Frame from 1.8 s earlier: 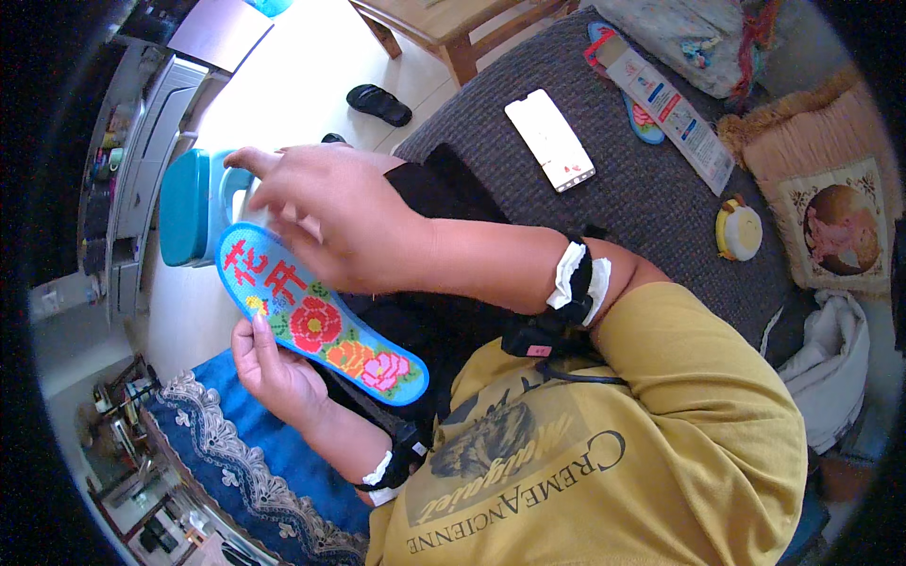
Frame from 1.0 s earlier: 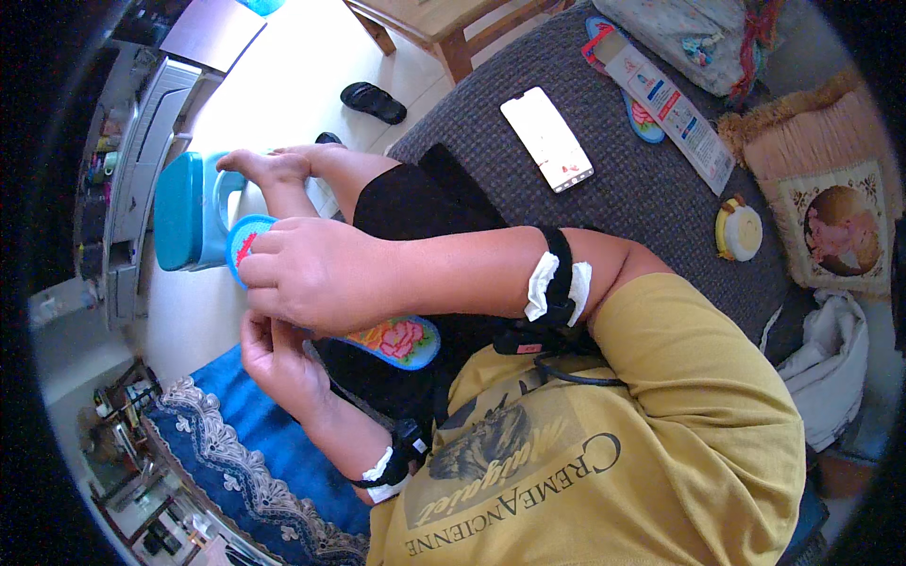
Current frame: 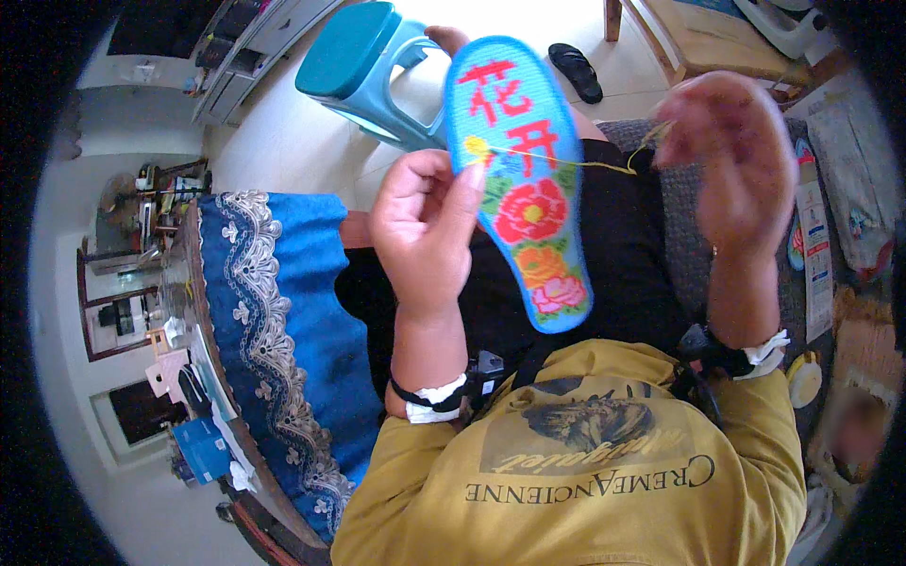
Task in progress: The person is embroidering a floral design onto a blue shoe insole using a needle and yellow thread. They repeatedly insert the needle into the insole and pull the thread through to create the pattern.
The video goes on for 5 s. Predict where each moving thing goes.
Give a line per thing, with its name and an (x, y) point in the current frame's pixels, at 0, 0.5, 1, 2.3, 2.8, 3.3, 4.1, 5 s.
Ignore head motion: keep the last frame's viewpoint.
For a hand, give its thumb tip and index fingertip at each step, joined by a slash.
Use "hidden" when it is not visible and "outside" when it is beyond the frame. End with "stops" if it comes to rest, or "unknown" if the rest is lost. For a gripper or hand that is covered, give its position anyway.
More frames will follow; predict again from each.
blue floral embroidered insole: (527, 191) (547, 210) (550, 210) (497, 196) (514, 241) (369, 251) (434, 269) (429, 280)
needle with yellow thread: (637, 153) (534, 166) (537, 166) (650, 206) (557, 267) (629, 104) (528, 215) (492, 225)
left hand: (472, 168)/(456, 161) (522, 180)/(496, 176) (523, 183)/(500, 179) (455, 196)/(445, 180) (473, 220)/(471, 198) (319, 220)/(345, 195) (490, 198)/(500, 225) (486, 206)/(495, 216)
right hand: (698, 103)/(685, 84) (577, 183)/(569, 166) (579, 181)/(571, 170) (600, 171)/(606, 151) (514, 205)/(501, 215) (683, 59)/(674, 78) (577, 206)/(562, 196) (556, 240)/(539, 231)

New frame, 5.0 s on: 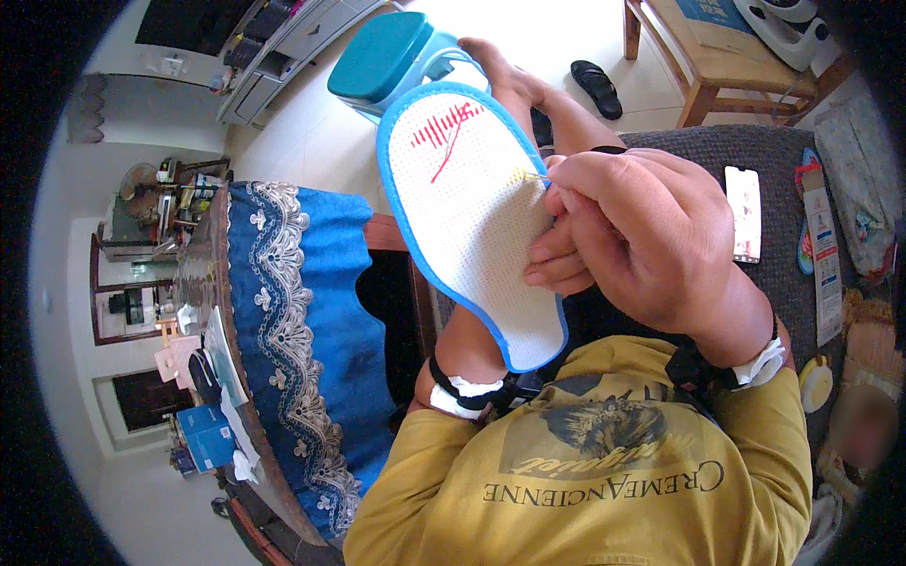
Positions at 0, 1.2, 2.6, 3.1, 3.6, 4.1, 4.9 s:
blue floral embroidered insole: (477, 226) (627, 234) (536, 274) (372, 212) (550, 196) (544, 212) (530, 187)
needle with yellow thread: (535, 177) hidden hidden (794, 113) (592, 178) (530, 168) (525, 165)
left hand: (528, 165)/(537, 171) (583, 191)/(571, 205) (486, 162)/(486, 166) (333, 200)/(329, 202) (502, 169)/(489, 159) (517, 188)/(497, 178) (518, 180)/(504, 177)
right hand: (588, 191)/(575, 180) (627, 183)/(579, 87) (526, 196)/(534, 171) unknown

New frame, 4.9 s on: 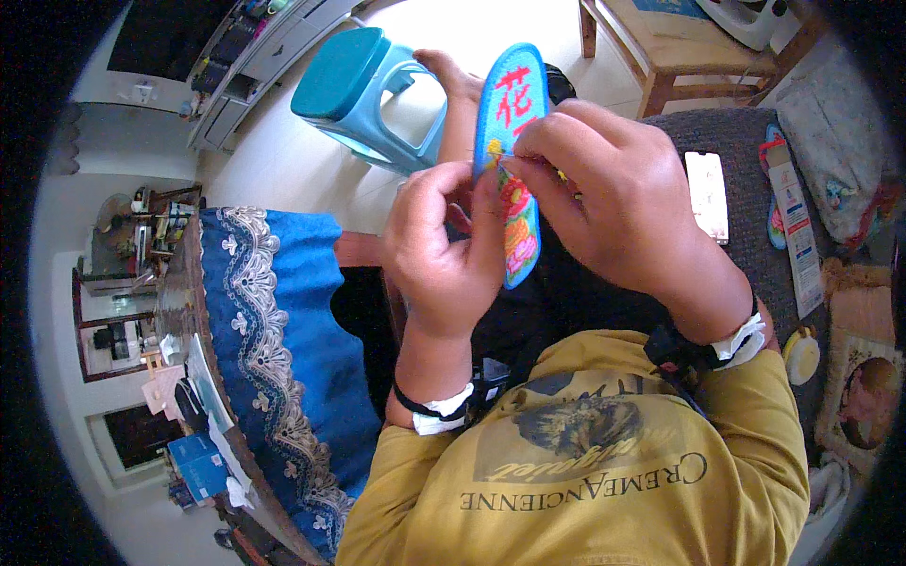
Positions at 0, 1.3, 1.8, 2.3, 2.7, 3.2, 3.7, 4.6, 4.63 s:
blue floral embroidered insole: (510, 181) (355, 249) (334, 276) (381, 265) (380, 266) (376, 268) (530, 257) (540, 256) (539, 255)
needle with yellow thread: (504, 157) (569, 110) (638, 105) (430, 210) (427, 213) (433, 213) hidden hidden hidden
left hand: (496, 175)/(481, 173) (321, 227)/(333, 211) (317, 209)/(331, 220) (324, 175)/(420, 114) (339, 178)/(425, 110) (364, 186)/(427, 168) (485, 220)/(480, 220) (498, 216)/(486, 230) (493, 214)/(480, 228)
right hand: (534, 165)/(543, 154) (606, 69)/(608, 85) (670, 54)/(665, 57) (487, 221)/(467, 217) (483, 222)/(466, 219) (488, 219)/(469, 220) (524, 191)/(478, 142) (522, 189)/(482, 134) (529, 175)/(487, 131)

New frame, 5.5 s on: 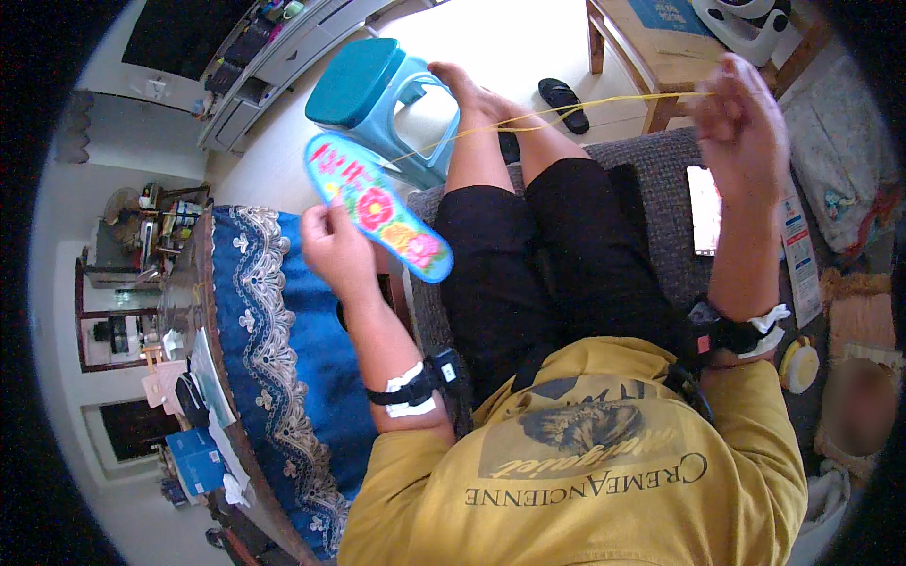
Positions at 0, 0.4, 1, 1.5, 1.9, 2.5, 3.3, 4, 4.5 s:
blue floral embroidered insole: (374, 208) (411, 201) (534, 211) (531, 198) (538, 196) (538, 224) (346, 265) (412, 257) (416, 258)
needle with yellow thread: (665, 96) (663, 111) (518, 170) (521, 166) (514, 165) (553, 262) (665, 112) (462, 206) (466, 208)
left hand: (335, 200)/(336, 207) (361, 188)/(364, 192) (506, 189)/(485, 185) (512, 187)/(494, 189) (523, 182)/(508, 178) (494, 192)/(500, 176) (329, 212)/(339, 221) (408, 174)/(469, 108) (412, 166)/(486, 110)
right hand: (740, 68)/(723, 68) (719, 75)/(706, 62) (561, 184)/(550, 168) (557, 182)/(548, 167) (551, 171)/(554, 164) (553, 123)/(508, 104) (709, 73)/(698, 70) (512, 223)/(493, 209) (519, 218)/(498, 208)

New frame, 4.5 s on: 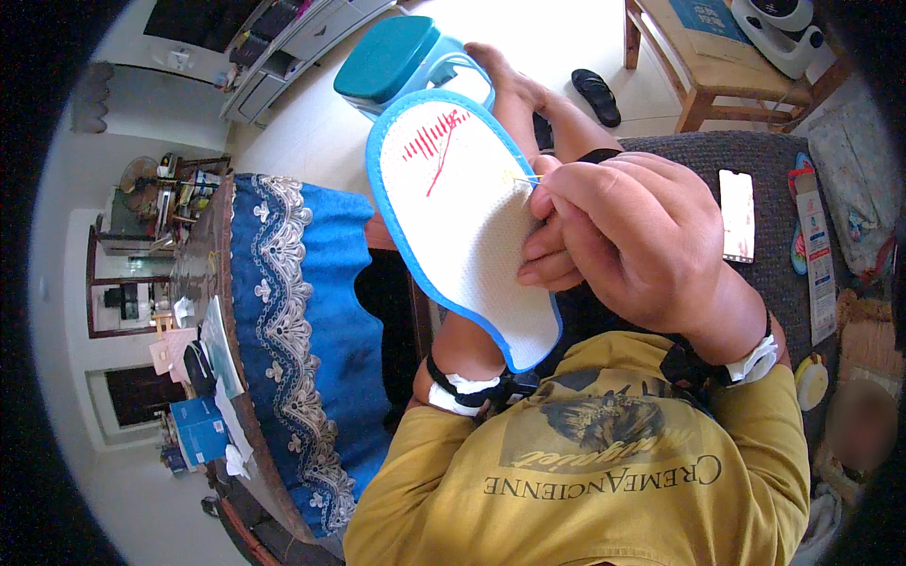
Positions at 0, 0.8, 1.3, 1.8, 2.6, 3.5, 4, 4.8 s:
blue floral embroidered insole: (467, 229) (613, 229) (563, 206) (440, 189) (422, 200) (585, 202) (592, 183) (599, 201)
needle with yellow thread: (529, 180) hidden hidden (712, 88) (748, 109) (571, 154) (575, 146) (638, 258)
left hand: (472, 133)/(549, 86) (571, 190)/(562, 204) (532, 159)/(530, 164) (390, 167)/(393, 176) (367, 181)/(371, 180) (560, 168)/(540, 163) (572, 168)/(557, 162) (528, 176)/(538, 155)
right hand: (582, 196)/(564, 183) (586, 186)/(572, 101) (576, 155)/(574, 140) (780, 73)/(769, 76) (810, 91)/(803, 82) (613, 173)/(605, 159) (609, 155)/(618, 148) (669, 93)/(630, 78)

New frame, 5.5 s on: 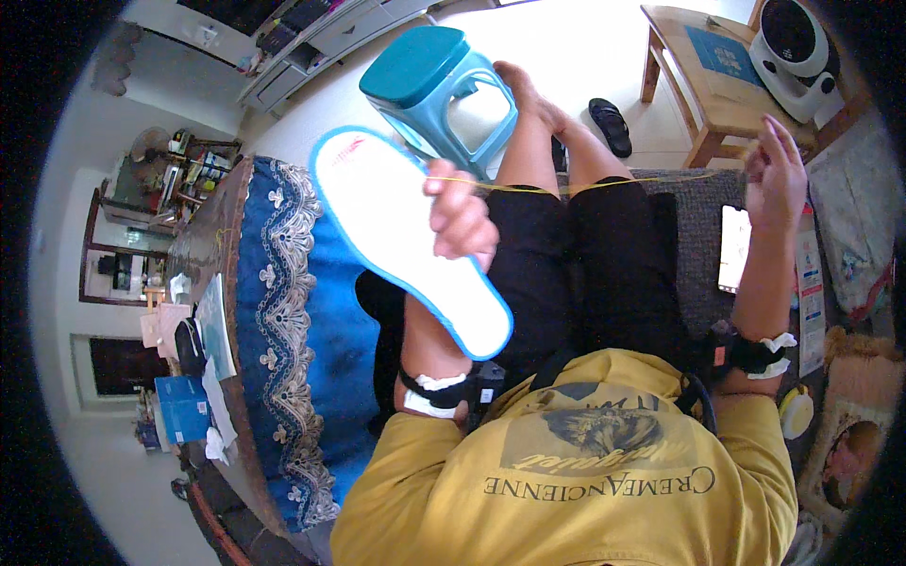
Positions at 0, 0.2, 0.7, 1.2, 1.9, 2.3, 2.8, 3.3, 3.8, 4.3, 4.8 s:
blue floral embroidered insole: (408, 238) (465, 233) (485, 233) (492, 237) (622, 259) (629, 258) (607, 244) (548, 232) (511, 207) (419, 211) (590, 214)
needle with yellow thread: (701, 175) (641, 182) (543, 199) (550, 201) hidden hidden hidden hidden hidden (768, 145) (582, 168)
left hand: (403, 182)/(427, 192) (513, 184)/(521, 202) (455, 203)/(545, 194) (443, 201)/(562, 194) (589, 210)/(573, 223) (593, 211)/(580, 222) (572, 198)/(564, 211) (511, 188)/(508, 198) (482, 171)/(478, 179) (379, 187)/(379, 192) (558, 174)/(545, 169)
right hand: (771, 129)/(763, 122) (679, 146)/(672, 134) (585, 217)/(581, 205) (585, 226)/(582, 208) (633, 174)/(591, 94) (629, 192)/(594, 103) (603, 195)/(580, 130) (584, 172)/(585, 155) (637, 146)/(624, 159) (828, 141)/(823, 135) (620, 191)/(616, 175)

